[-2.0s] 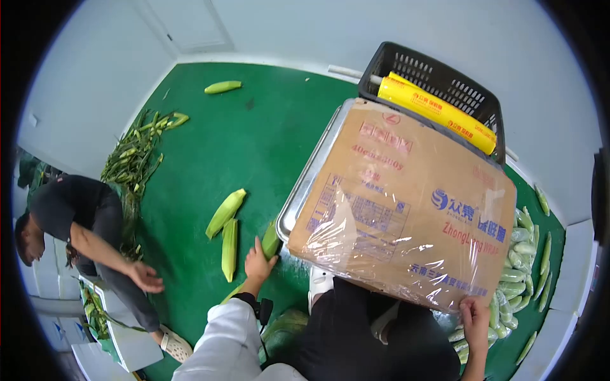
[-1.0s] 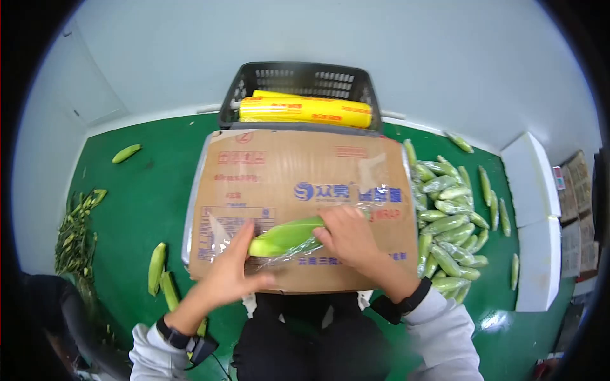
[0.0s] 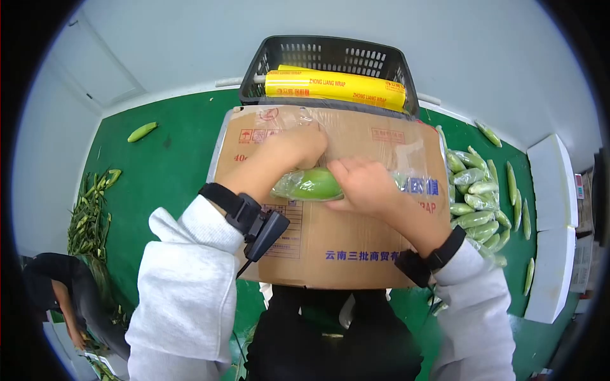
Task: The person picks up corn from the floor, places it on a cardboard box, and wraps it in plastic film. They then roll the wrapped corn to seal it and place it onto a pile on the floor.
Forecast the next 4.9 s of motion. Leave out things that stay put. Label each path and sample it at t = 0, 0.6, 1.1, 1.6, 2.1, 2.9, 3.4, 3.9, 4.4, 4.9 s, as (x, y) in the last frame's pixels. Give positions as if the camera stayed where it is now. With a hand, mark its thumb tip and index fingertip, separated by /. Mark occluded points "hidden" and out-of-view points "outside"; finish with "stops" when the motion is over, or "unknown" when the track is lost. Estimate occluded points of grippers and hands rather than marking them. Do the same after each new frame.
green ear of corn: (322, 184) (389, 244) (358, 223) (397, 195) (477, 183) stops
green ear of corn: hidden hidden hidden hidden hidden (180, 320) (211, 316) (333, 257) (324, 229) (347, 258)
clear plastic film sheet: (334, 143) (395, 150) (395, 150) (395, 150) (395, 150) (300, 222) (314, 223) (330, 208) (327, 192) (331, 177)
left hand: (310, 165)/(316, 137) (428, 208)/(443, 135) (316, 205)/(318, 225) (419, 269)/(412, 218) (286, 236)/(290, 198) (195, 240)/(198, 241) (214, 335)/(200, 324) (294, 274)/(313, 239) (260, 277)/(254, 254) (331, 269)/(330, 227)
right hand: (333, 209)/(339, 180) (438, 215)/(389, 258) (424, 226)/(430, 196) (506, 207)/(475, 175) (476, 191)/(485, 178) (442, 252)/(445, 252) (402, 285)/(403, 286) (400, 292)/(402, 288) (355, 233)/(364, 207) (359, 244)/(370, 228)

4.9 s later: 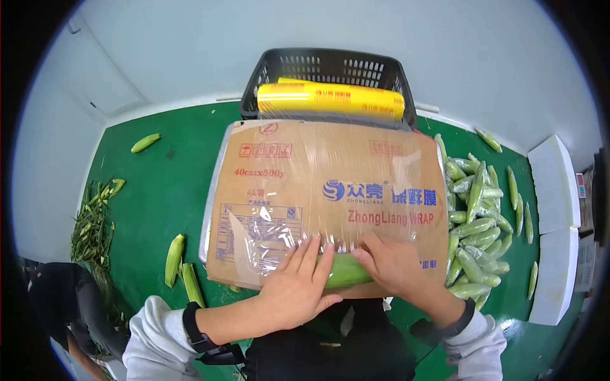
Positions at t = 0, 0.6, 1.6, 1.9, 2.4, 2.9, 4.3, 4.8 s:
green ear of corn: (343, 270) (325, 280) (371, 247) (429, 256) (490, 222) (480, 218) stops
green ear of corn: hidden hidden hidden hidden (242, 314) (242, 314) (242, 268) (328, 249)
clear plastic film sheet: (329, 190) (341, 162) (350, 159) (350, 159) (350, 159) (353, 158) (323, 223) (335, 192)
left hand: (328, 281)/(327, 240) (303, 179)/(308, 150) (295, 204)/(310, 211) (377, 270)/(376, 234) (348, 259)/(369, 214) (285, 180)/(290, 164) (229, 304)/(215, 262) (310, 278)/(309, 244)
right hand: (356, 255)/(367, 240) (350, 291)/(350, 259) (405, 259)/(420, 219) (515, 198)/(488, 193) (502, 213)/(493, 211) (418, 203)/(421, 188) (398, 290)/(397, 287) (357, 248)/(364, 229)

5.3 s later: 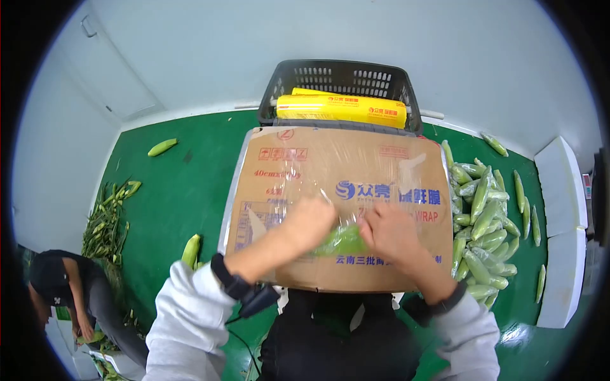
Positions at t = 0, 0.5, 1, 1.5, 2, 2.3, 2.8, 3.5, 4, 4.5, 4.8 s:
green ear of corn: (343, 240) (325, 197) (415, 314) (380, 234) (401, 244) (449, 239) (490, 240) hidden hidden hidden hidden
green ear of corn: hidden hidden hidden hidden hidden hidden hidden hidden (215, 285) (277, 261) (370, 247)
clear plastic film sheet: (338, 176) (346, 152) (362, 166) (373, 159) (373, 159) (373, 159) (373, 159) (352, 162) (335, 231) (335, 219) (348, 205)
left hand: (330, 227)/(325, 221) (329, 178)/(337, 147) (334, 183)/(339, 147) (351, 145)/(358, 137) (356, 277)/(351, 243) (405, 286)/(404, 255) (316, 242)/(321, 224) (248, 176)/(253, 178) (220, 292)/(203, 283) (250, 287)/(233, 255) (343, 265)/(360, 236)
right hand: (362, 230)/(370, 222) (347, 211)/(345, 184) (416, 326)/(414, 304) (397, 219)/(341, 252) (479, 202)/(451, 206) (529, 192)/(511, 177) (498, 232)/(502, 234) (446, 200)/(445, 198) (418, 280)/(418, 281) (413, 282)/(414, 282) (432, 276)/(434, 271)

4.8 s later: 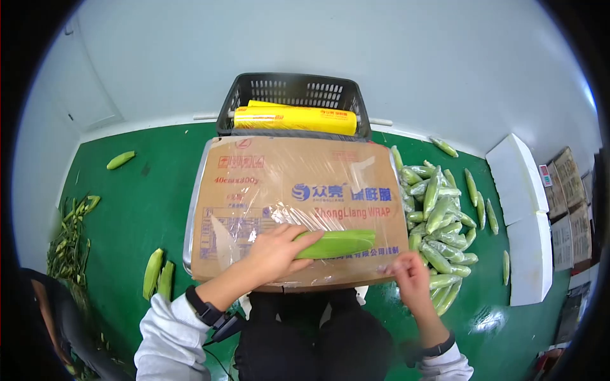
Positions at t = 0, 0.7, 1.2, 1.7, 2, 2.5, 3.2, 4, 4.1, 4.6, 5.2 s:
green ear of corn: (329, 244) (303, 246) (286, 201) (349, 275) (304, 277) (394, 257) (332, 240) (399, 213) (411, 206) (454, 232) (446, 220)
clear plastic film sheet: (305, 205) (301, 185) (300, 161) (309, 169) stops
left hand: (306, 260)/(319, 230) (283, 245)/(283, 231) (274, 188)/(279, 156) (301, 180)/(302, 158) (253, 169)/(262, 143) (394, 244)/(420, 225) (293, 180)/(301, 190) (386, 228)/(377, 231) (412, 240)/(391, 212) (310, 224)/(313, 204) (310, 198)/(307, 188)
right hand: (392, 262)/(393, 258) (320, 237)/(330, 229) (296, 214)/(296, 188) (359, 290)/(356, 267) (340, 268)/(310, 268) (412, 241)/(378, 259) (372, 241)/(365, 232) (486, 184)/(463, 173) (488, 185)/(466, 170) (459, 228)/(458, 229) (440, 217)/(447, 222)

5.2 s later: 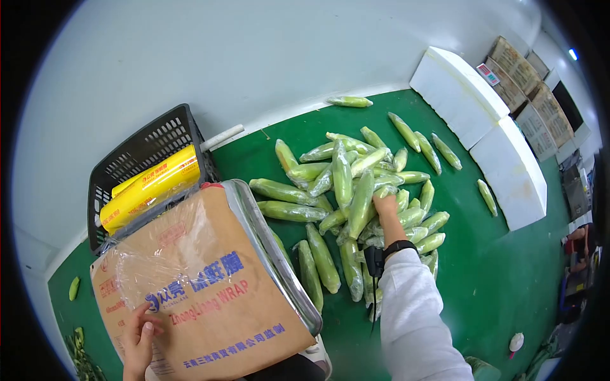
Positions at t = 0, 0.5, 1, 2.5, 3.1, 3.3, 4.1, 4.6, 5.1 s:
green ear of corn: (385, 192) (370, 221) (264, 327) (363, 237) (339, 251) (339, 251) hidden hidden hidden
clear plastic film sheet: (164, 255) (164, 255) (164, 255) (164, 255) (164, 255) (164, 255) (144, 311) (198, 308) (189, 307)
left hand: (148, 321)/(147, 303) (174, 349)/(170, 325) outside/(236, 345) (169, 354)/(173, 328) (140, 373)/(129, 357) (146, 361)/(127, 343) outside outside outside
right hand: (372, 198)/(386, 197) (362, 220)/(381, 205) (383, 305)/(345, 264) (363, 241)/(358, 235) (357, 218)/(358, 210) (266, 316)/(258, 302) (239, 332)/(239, 328) (281, 357)/(280, 358) (275, 364)/(275, 362)

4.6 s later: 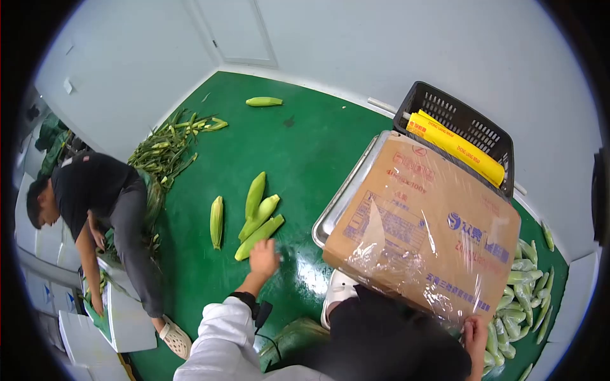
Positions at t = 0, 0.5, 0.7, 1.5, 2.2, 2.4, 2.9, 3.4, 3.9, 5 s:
green ear of corn: (259, 237) (266, 253) (349, 248) (433, 261) (449, 223) (442, 220) (439, 227) (436, 223) (436, 229) (497, 258)
clear plastic film sheet: (424, 248) (427, 241) (429, 241) (456, 228) (464, 193) (463, 197) (459, 199) (450, 203) (467, 203) (535, 212)
left hand: (278, 255)/(272, 242) (269, 274)/(262, 262) (319, 279)/(326, 249) (369, 275)/(372, 269) (453, 206)/(462, 180) (449, 208)/(459, 188) (432, 196)/(436, 171) (219, 205)/(217, 184) (431, 194)/(446, 171) (530, 194)/(529, 150)
right hand: (467, 324)/(466, 325) (466, 325)/(466, 324) (466, 325)/(467, 324) (454, 264)/(463, 255) (451, 249)/(463, 225) (446, 239)/(458, 214) (443, 244)/(456, 222) (443, 241)/(454, 218) (443, 248)/(456, 225) (509, 255)/(467, 263)

